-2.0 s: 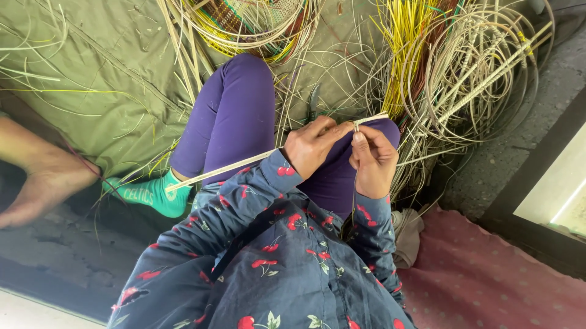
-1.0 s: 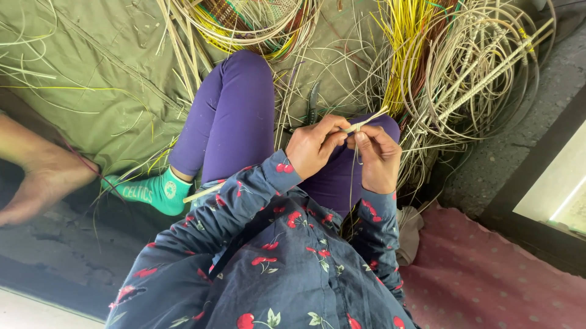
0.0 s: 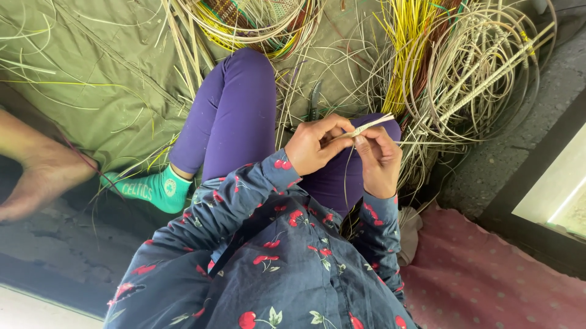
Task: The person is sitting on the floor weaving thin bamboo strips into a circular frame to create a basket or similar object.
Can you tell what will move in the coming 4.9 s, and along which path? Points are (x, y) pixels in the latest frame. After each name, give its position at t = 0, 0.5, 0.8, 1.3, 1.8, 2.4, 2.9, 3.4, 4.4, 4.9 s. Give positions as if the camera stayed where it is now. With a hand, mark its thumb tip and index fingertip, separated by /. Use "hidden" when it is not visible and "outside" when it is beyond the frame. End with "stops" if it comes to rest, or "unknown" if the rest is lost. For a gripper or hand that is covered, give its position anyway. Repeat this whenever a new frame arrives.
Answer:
right hand: (357, 135)/(354, 136) (356, 137)/(353, 138) (353, 137)/(353, 136) (352, 132)/(350, 133) (353, 134)/(352, 136) (352, 135)/(348, 136) (352, 133)/(349, 136) (350, 132)/(347, 137) (378, 133)/(370, 127) (390, 125)/(371, 117)

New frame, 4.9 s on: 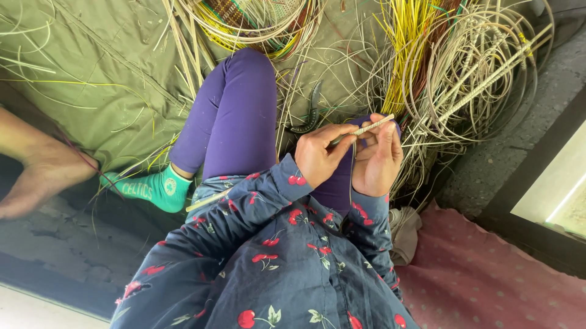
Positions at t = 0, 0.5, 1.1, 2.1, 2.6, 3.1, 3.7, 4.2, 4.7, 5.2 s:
bundle of flat bamboo strips with wrapped end: (355, 133) (361, 137) (349, 129) (343, 127) (338, 129) (338, 124) (348, 120) (507, 227) (361, 167) (352, 170)
thin bamboo hoop: hidden hidden hidden hidden hidden hidden outside outside (263, 96) (264, 112)
left hand: (353, 137)/(355, 131) (356, 141)/(360, 134) (346, 135)/(348, 128) (340, 129)/(334, 122) (334, 133)/(334, 126) (331, 126)/(338, 121) (349, 127)/(340, 123) (254, 37)/(255, 33) (230, 132)/(235, 132) (203, 72)/(209, 55)
right hand: (392, 126)/(374, 117) (390, 125)/(376, 122) (359, 124)/(357, 121) (346, 133)/(343, 131) (342, 132)/(340, 133) (339, 129)/(336, 131) (355, 124)/(350, 120) (539, 199)/(543, 185) (367, 137)/(360, 138) (363, 139)/(360, 137)

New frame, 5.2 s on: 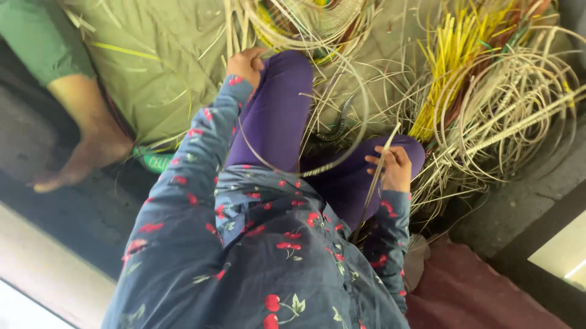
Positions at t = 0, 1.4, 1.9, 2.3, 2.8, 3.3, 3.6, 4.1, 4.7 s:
bundle of flat bamboo strips with wrapped end: (375, 181) (400, 176) (444, 204) (472, 207) (453, 178) (415, 170) (415, 153) (416, 182) (403, 175)
thin bamboo hoop: (302, 111) (395, 80) (356, 155) (343, 140) (316, 136) (332, 141) (343, 136) (369, 108) (344, 132)
left hand: (252, 67)/(261, 54) (308, 111)/(303, 97) (297, 99)/(307, 91) (342, 85)/(369, 77) (302, 77)/(330, 77) (286, 96)/(310, 89) (291, 91)/(307, 74) (304, 73)/(311, 51) (355, 141)/(356, 112)
right hand: (390, 153)/(387, 151) (447, 134)/(442, 132) (417, 127)/(410, 122) (399, 106)/(388, 105) (382, 110)/(367, 98) (408, 123)/(396, 119) (411, 114)/(405, 109) (438, 115)/(433, 116) (412, 119)/(405, 114)

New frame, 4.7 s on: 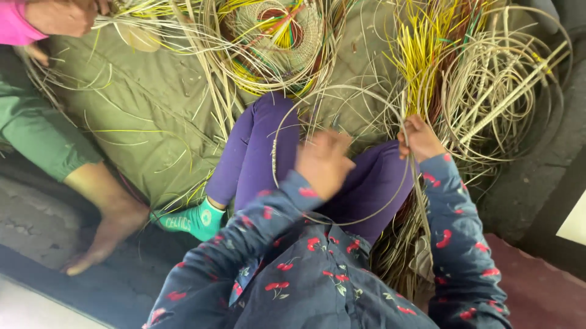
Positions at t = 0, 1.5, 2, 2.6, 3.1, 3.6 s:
bundle of flat bamboo strips with wrapped end: (415, 178) hidden (403, 142) (400, 162) (401, 170) (401, 172)
thin bamboo hoop: (342, 154) hidden (406, 181) (390, 194) (389, 196) (387, 208)

